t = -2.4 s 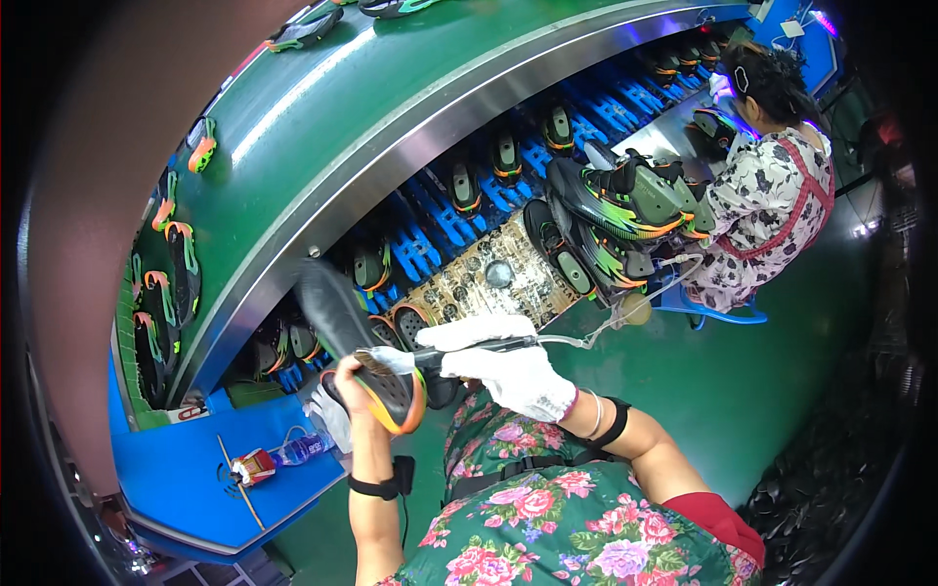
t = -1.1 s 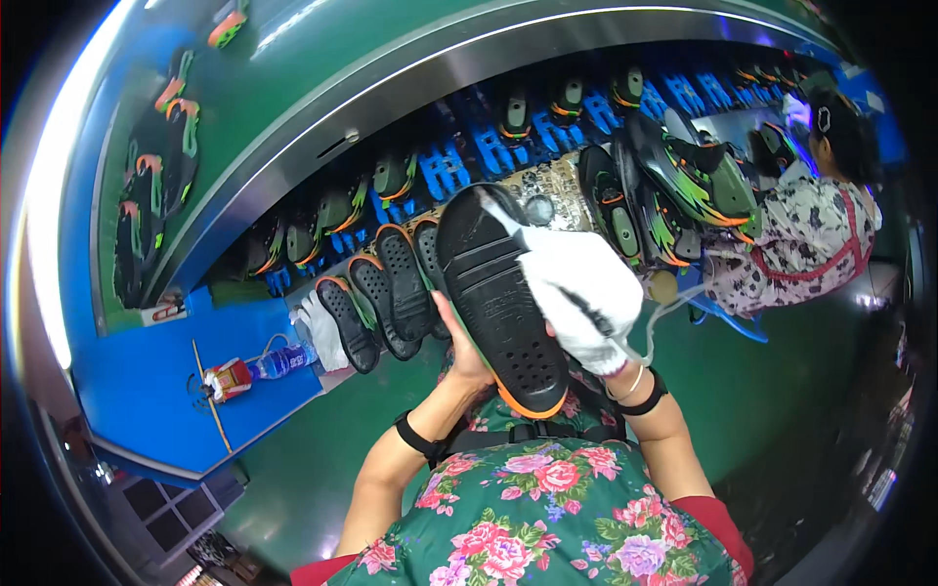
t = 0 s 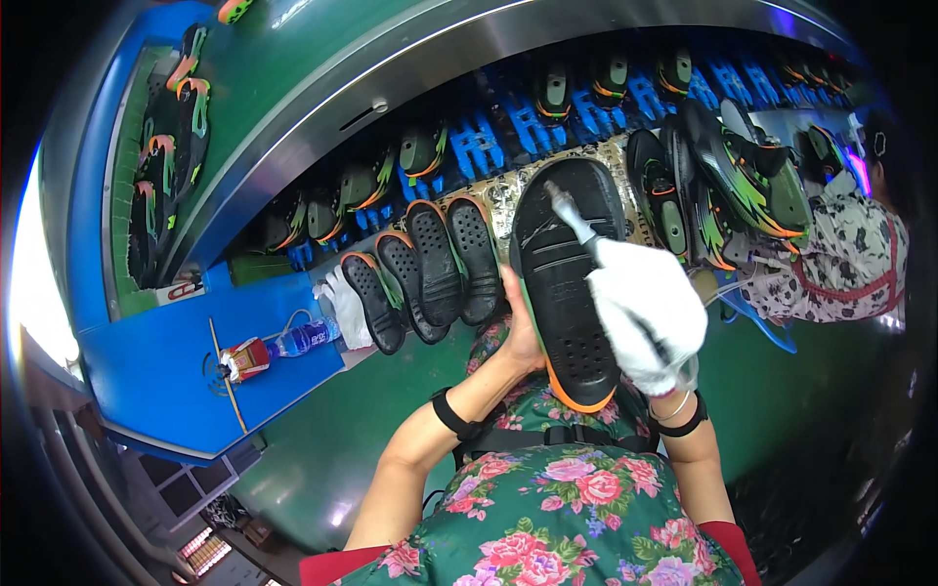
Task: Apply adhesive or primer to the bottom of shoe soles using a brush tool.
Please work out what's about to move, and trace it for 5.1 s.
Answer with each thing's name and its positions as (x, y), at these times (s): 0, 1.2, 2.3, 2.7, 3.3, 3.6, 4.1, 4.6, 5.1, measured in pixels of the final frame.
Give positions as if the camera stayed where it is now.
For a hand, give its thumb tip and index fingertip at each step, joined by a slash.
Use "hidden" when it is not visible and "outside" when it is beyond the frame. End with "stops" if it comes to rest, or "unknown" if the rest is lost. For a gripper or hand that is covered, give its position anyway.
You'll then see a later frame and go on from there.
glue brush with feed tube: (608, 267) (575, 314) (582, 324) (566, 343) (574, 342) (576, 340) (576, 336) (589, 343) (556, 378)
black sole with orange-green rim: (567, 286) (534, 245) (480, 219) (480, 208) (477, 200) (461, 187) (470, 183) (517, 203) (553, 233)
left hand: (495, 266)/(577, 238) (454, 247)/(530, 216) (395, 246)/(543, 215) (378, 242)/(530, 208) (366, 239)/(538, 206) (353, 227)/(531, 195) (366, 214)/(524, 183) (386, 193)/(557, 169) (473, 180)/(572, 205)
right hand: (609, 295)/(599, 271) (581, 337)/(573, 323) (568, 350)/(556, 334) (553, 362)/(547, 353) (572, 355)/(567, 351) (573, 350)/(569, 343) (572, 357)/(569, 339) (582, 363)/(581, 351) (559, 397)/(542, 395)

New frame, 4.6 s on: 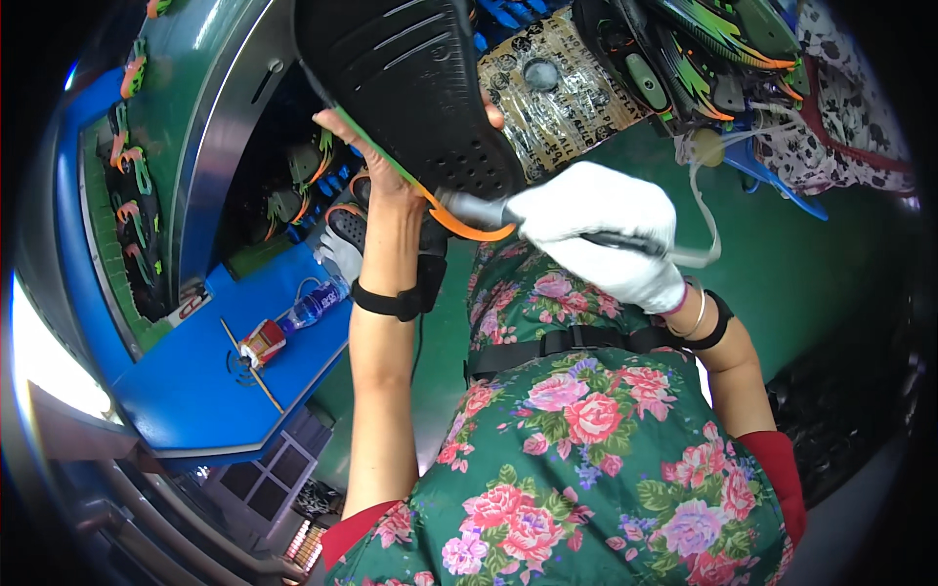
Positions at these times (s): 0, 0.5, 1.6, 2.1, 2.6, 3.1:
glue brush with feed tube: (545, 224) (525, 274) (580, 213) (580, 169) (546, 133) (480, 164)
black sole with orange-green rim: (416, 100) (478, 116) (472, 157) (467, 124) (456, 137) (490, 144)
left hand: (285, 146)/(447, 50) (365, 97)/(495, 83) (440, 176)/(470, 160) (433, 142)/(508, 112) (403, 154)/(464, 103) (443, 168)/(511, 128)
right hand: (545, 250)/(535, 236) (537, 295)/(510, 297) (560, 231)/(538, 208) (554, 195)/(535, 159) (554, 167)/(523, 132) (502, 178)/(462, 161)

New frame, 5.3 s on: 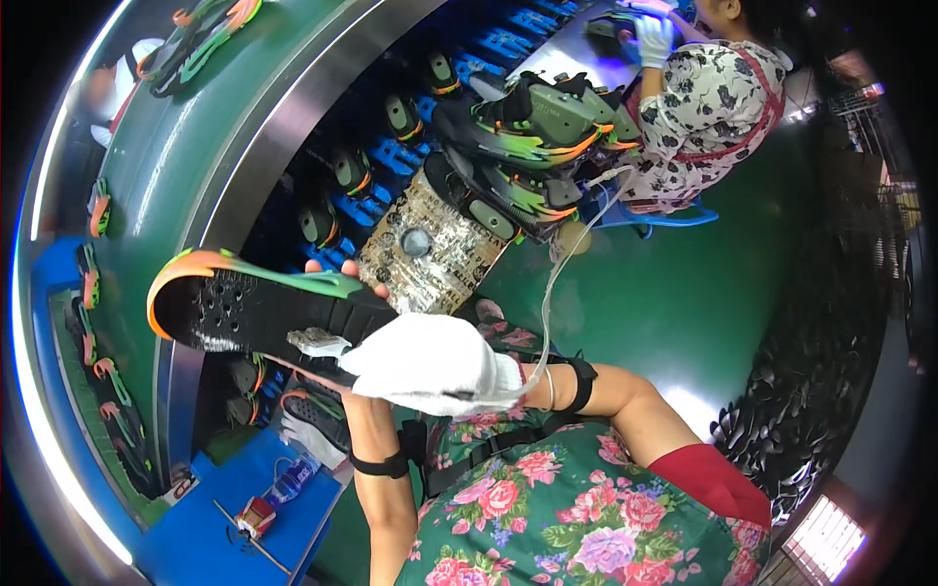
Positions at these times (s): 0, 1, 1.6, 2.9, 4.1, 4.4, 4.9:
glue brush with feed tube: (384, 366) (405, 359) (422, 371) (360, 348) (404, 337) (425, 312) hidden
black sole with orange-green rim: (278, 315) (282, 305) (298, 303) (335, 329) hidden hidden hidden
left hand: (271, 339)/(308, 261) (257, 338)/(309, 246) (263, 346)/(325, 260) (304, 351)/(333, 319) (150, 393)/(156, 409) (149, 376)/(129, 406) unknown
right hand: (388, 386)/(362, 367) (416, 380)/(396, 377) (432, 388)/(411, 384) (366, 353)/(348, 352) (391, 351)/(376, 347) (412, 316)/(397, 310) unknown

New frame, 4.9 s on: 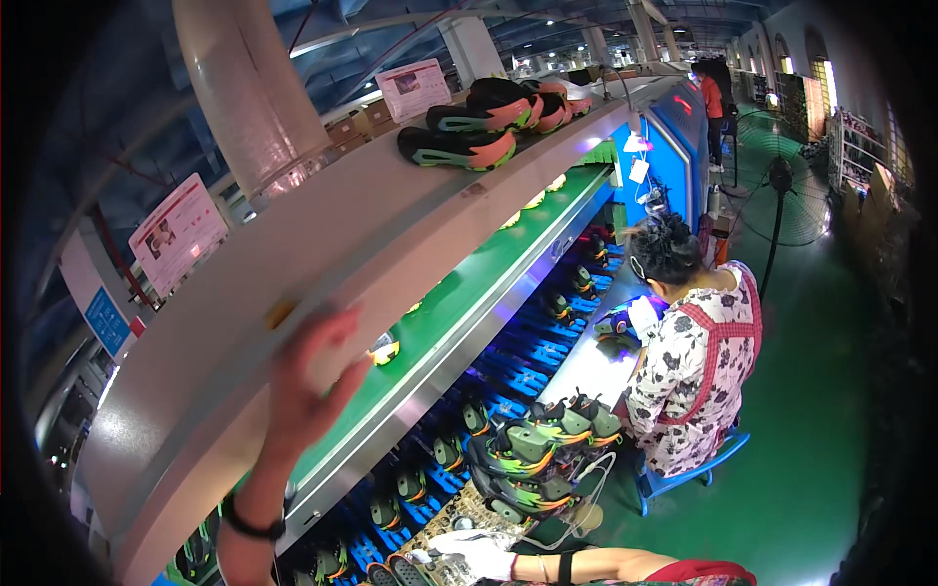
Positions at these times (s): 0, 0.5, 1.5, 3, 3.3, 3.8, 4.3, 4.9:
glue brush with feed tube: hidden hidden hidden (400, 581) (375, 582) (364, 581) (368, 575) (376, 580)
black sole with orange-green rim: (456, 148) (454, 154) (419, 511) outside outside (390, 580) outside (372, 581)
left hand: (368, 366)/(356, 318) (491, 171)/(462, 153) (437, 571)/(429, 548) outside outside/(376, 574) outside/(395, 578) outside/(397, 576) outside/(402, 574)

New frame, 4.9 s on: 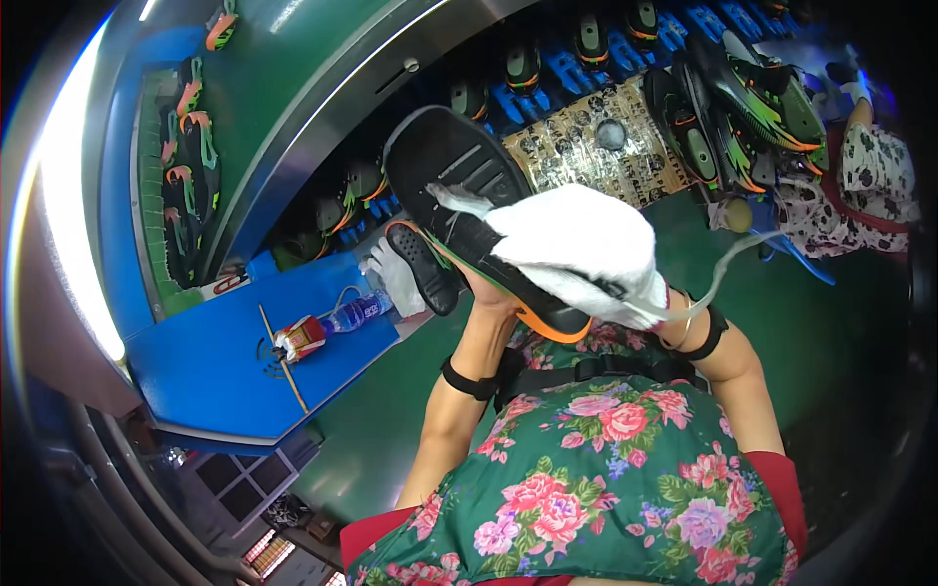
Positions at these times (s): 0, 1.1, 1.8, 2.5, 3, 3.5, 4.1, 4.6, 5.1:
glue brush with feed tube: (525, 237) (533, 287) (568, 264) (572, 246) (574, 272) (581, 275) (574, 288) (603, 275) (593, 321)
black sole with orange-green rim: (481, 223) (435, 189) (423, 177) (427, 169) (420, 175) (421, 165) (437, 152) (454, 153) (507, 168)
left hand: (439, 233)/(530, 209) (366, 237)/(470, 160) (346, 251)/(447, 150) (349, 234)/(454, 131) (346, 238)/(476, 159) (375, 193)/(479, 159) (345, 221)/(480, 137) (358, 215)/(501, 141) (380, 181)/(533, 145)
right hand: (535, 272)/(508, 247) (539, 303)/(516, 289) (569, 287)/(558, 271) (569, 269)/(558, 249) (571, 290)/(563, 279) (580, 287)/(571, 278) (570, 310)/(553, 301) (596, 288)/(591, 273) (596, 343)/(582, 332)

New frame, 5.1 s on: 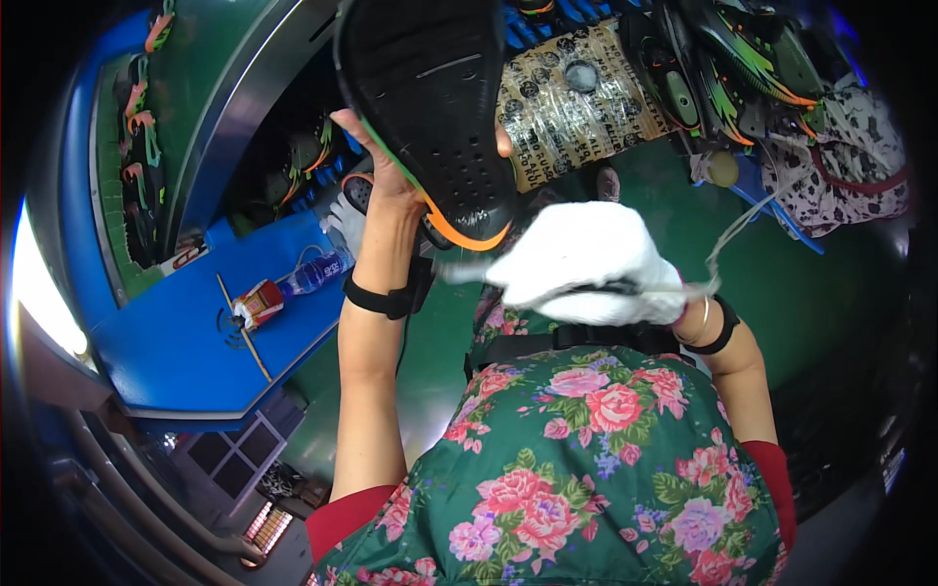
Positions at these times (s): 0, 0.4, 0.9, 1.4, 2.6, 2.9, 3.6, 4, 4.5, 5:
glue brush with feed tube: (535, 281) (535, 268) (549, 238) (542, 196) (489, 185) (485, 196) (513, 229) (510, 219) (513, 257) (508, 223)
black sole with orange-green rim: (437, 110) (484, 128) (486, 135) (484, 153) (468, 145) (436, 129) (384, 114) (376, 110) (405, 115) (487, 114)
left hand: (297, 139)/(467, 82) (373, 103)/(509, 110) (405, 88)/(509, 104) (448, 165)/(489, 148) (429, 172)/(511, 138) (394, 168)/(490, 106) (342, 144)/(440, 66) (326, 142)/(426, 63) (330, 141)/(453, 69) (386, 135)/(451, 110)
right hand: (541, 307)/(519, 295) (544, 293)/(523, 291) (538, 256)/(528, 250) (538, 211)/(509, 191) (506, 212)/(457, 184) (500, 233)/(465, 211) (509, 255)/(485, 233) (507, 241)/(478, 239) (518, 283)/(493, 277) (521, 258)/(492, 250)

